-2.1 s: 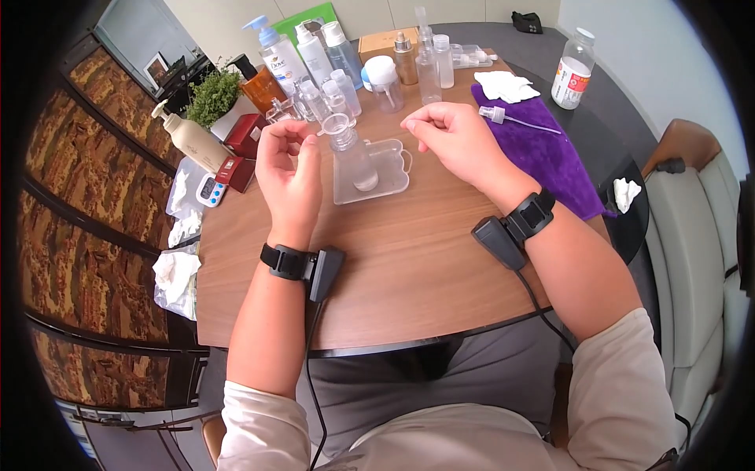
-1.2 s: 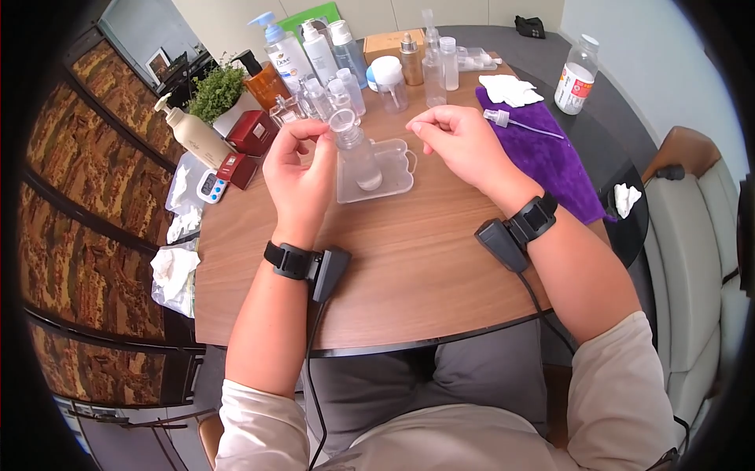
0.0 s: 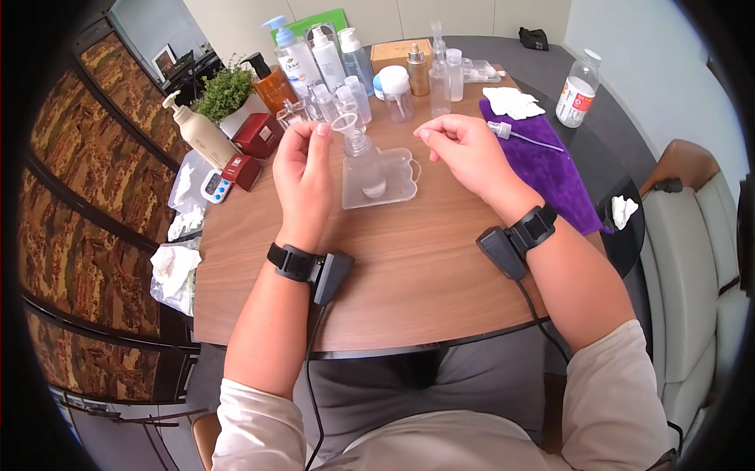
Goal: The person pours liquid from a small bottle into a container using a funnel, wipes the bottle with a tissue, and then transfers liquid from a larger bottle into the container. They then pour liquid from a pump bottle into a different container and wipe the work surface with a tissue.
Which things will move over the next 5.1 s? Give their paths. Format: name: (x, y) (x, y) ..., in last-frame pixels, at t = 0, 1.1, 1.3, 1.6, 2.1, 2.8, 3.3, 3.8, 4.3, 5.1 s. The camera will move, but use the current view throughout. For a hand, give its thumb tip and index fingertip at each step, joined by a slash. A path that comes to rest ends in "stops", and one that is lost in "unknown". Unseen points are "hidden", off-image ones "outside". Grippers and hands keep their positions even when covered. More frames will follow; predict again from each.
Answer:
small clear funnel: (346, 124) (339, 135) (338, 137) (348, 134) (350, 122) (355, 122) stops
left hand: (322, 127)/(328, 130) (376, 173)/(352, 142) (383, 175)/(352, 149) (386, 175)/(353, 147) (384, 170)/(351, 150) stops
right hand: (420, 135)/(418, 140) (328, 156)/(324, 145) (344, 149)/(338, 142) (367, 138)/(354, 128) (364, 130)/(360, 123) (368, 128)/(367, 125) (368, 131)/(369, 128) (368, 131)/(369, 127) (363, 130)/(363, 127) (370, 131)/(371, 128)

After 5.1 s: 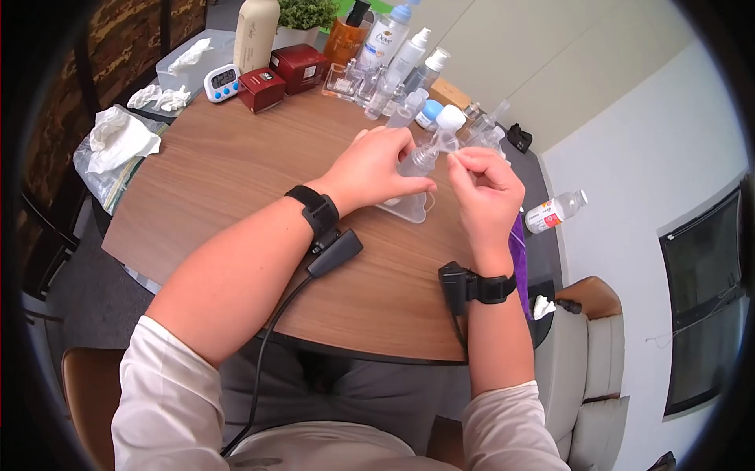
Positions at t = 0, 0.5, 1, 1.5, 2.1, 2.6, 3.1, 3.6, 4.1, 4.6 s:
small clear funnel: (446, 142) (493, 140) (502, 131) (497, 135) stops
spray pump top with dip tube: hidden hidden (496, 205) (496, 205) (514, 186) (529, 171) (575, 113) (502, 125) (461, 154) (460, 155)
left hand: (429, 190)/(404, 157) (430, 189)/(403, 157) (430, 190)/(405, 158) (430, 190)/(405, 157) (427, 187)/(405, 161) (426, 185)/(421, 149) (422, 186)/(409, 157) stops
right hand: (453, 160)/(456, 158) (499, 149)/(498, 147) (512, 134)/(510, 135) (525, 157)/(527, 156) (494, 188)/(503, 176) (513, 175)/(519, 168) (558, 93)/(551, 77) (484, 105)/(480, 95) (439, 152)/(436, 130) (436, 154)/(436, 112)

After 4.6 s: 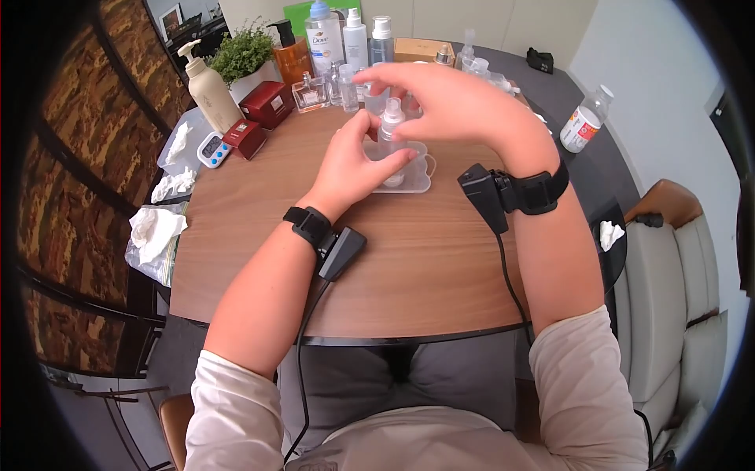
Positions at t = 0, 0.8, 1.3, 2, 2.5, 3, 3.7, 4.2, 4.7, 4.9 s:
clear spray bottle body: (393, 147) (395, 150) (398, 151) (397, 152) (395, 145) (396, 145) (509, 124) (567, 179) (552, 167) (538, 160)
spray pump top with dip tube: (393, 114) (393, 117) (396, 121) (402, 114) (397, 110) (391, 105) (554, 114) (599, 205) (577, 178) (553, 161)
left hand: (408, 155)/(386, 133) (410, 158)/(391, 134) (412, 160)/(395, 127) (398, 145)/(382, 121) (360, 133)/(354, 132) stops
right hand: (386, 122)/(367, 84) (391, 136)/(379, 107) (400, 134)/(392, 124) (398, 126)/(393, 111) (398, 125)/(390, 112) (399, 123)/(394, 104) (544, 127)/(546, 109) (586, 200)/(591, 192) (569, 187)/(568, 172) (555, 172)/(547, 159)

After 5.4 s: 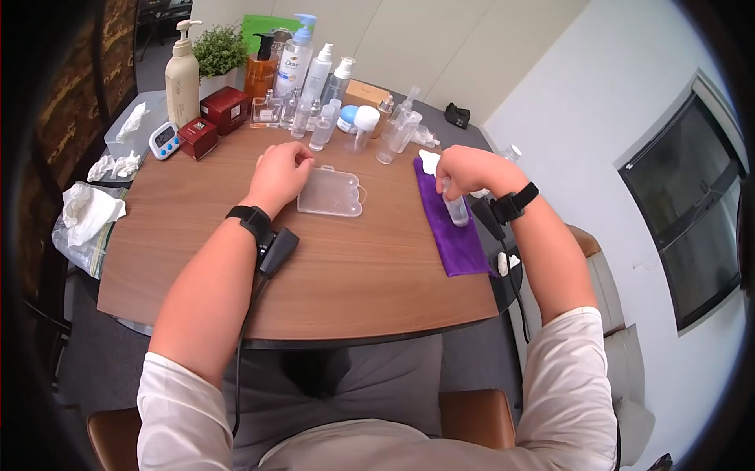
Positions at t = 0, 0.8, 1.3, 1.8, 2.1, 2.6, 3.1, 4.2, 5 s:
clear spray bottle body: (455, 207) (449, 185) (451, 197) (448, 196) (449, 193) (444, 204) (443, 191) (446, 196) (439, 200)
spray pump top with dip tube: (471, 192) (477, 182) (473, 176) (462, 178) (467, 171) (464, 197) (454, 166) (463, 171) (457, 166)
right hand: (453, 193)/(444, 184) (476, 181)/(474, 179) (472, 184)/(464, 176) (459, 190)/(454, 180) (465, 173)/(463, 167) (463, 206)/(458, 198) (453, 164)/(451, 162) (460, 172)/(458, 170) (456, 176)/(445, 158)

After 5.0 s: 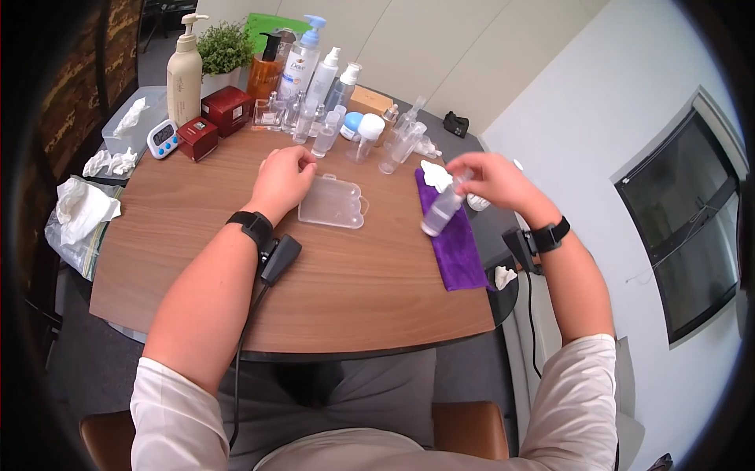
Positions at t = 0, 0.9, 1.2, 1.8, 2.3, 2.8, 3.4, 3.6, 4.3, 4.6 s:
clear spray bottle body: (441, 213) (317, 125) (274, 130) (269, 123) stops
spray pump top with dip tube: (461, 180) (327, 84) (279, 95) stops
right hand: (460, 190)/(450, 172) (326, 95)/(305, 82) (279, 106)/(265, 93) (357, 86)/(361, 72) (368, 139)/(377, 126) (364, 137)/(367, 127) (353, 122)/(349, 109) (372, 129)/(368, 120) (348, 135)/(333, 107) (348, 135)/(343, 122)

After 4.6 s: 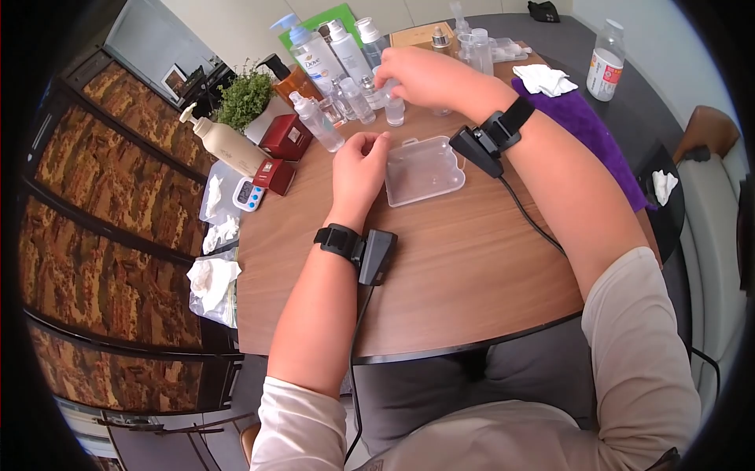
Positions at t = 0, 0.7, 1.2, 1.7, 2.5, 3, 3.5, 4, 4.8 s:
small clear capped bottle: (394, 104) (344, 115) stops
clear bottle with blue label: (442, 111) (442, 111) (435, 108) (432, 111) (385, 137) (382, 138) (388, 141) (385, 139) (376, 132)
white bottle cap with stem: (430, 67) (423, 75) (418, 80) (417, 82) (388, 106) (385, 110) (393, 109) (393, 87) (416, 81)
left hand: (387, 134)/(381, 144) (398, 140)/(377, 120) (401, 141)/(377, 122) (391, 138)/(367, 127) (412, 138)/(384, 129) (408, 135)/(388, 134) (414, 138)/(389, 139) (413, 140)/(388, 135) (402, 134)/(365, 116)
right hand: (395, 92)/(382, 83) (382, 78)/(379, 63) (426, 93)/(414, 70) (418, 101)/(415, 78) (364, 114)/(387, 92) (362, 104)/(357, 79) (393, 122)/(372, 88) (396, 100)/(380, 74) (426, 95)/(395, 66)

